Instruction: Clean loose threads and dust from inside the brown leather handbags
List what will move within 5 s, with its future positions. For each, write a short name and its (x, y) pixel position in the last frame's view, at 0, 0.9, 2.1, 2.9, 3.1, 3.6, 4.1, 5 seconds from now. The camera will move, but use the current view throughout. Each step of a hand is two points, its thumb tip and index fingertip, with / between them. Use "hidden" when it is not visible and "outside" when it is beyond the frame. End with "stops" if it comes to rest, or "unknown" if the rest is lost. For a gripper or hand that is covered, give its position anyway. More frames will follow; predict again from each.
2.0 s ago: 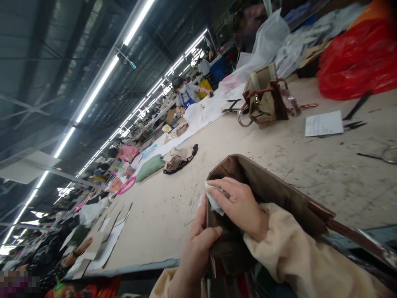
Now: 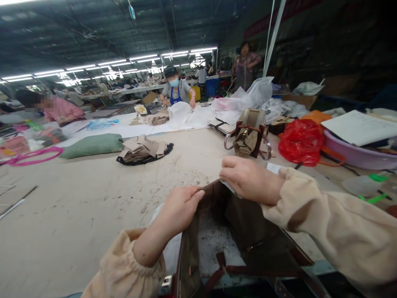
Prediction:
brown handbag: (233, 240) (227, 237) (230, 235) stops
white wiping cloth: (228, 185) (228, 185) (237, 174) (243, 173) (231, 171) (225, 174) (221, 177) hidden
right hand: (223, 178)/(227, 184) (222, 171)/(222, 179) (240, 168)/(236, 173) (244, 163)/(242, 171) (236, 164)/(231, 167) (228, 169)/(228, 176) (224, 177)/(225, 181) (229, 176)/(231, 182)

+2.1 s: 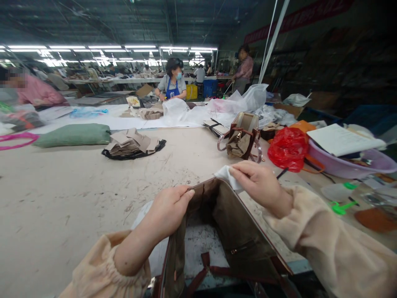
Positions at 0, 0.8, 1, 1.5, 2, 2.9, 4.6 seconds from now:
white wiping cloth: (228, 176) (234, 175) (222, 172) (216, 176) (212, 178) hidden hidden
right hand: (232, 170)/(228, 175) (236, 165)/(233, 173) (228, 166)/(223, 168) (220, 170)/(220, 178) (215, 178)/(216, 182) (221, 178)/(221, 184) (223, 184)/(219, 187)

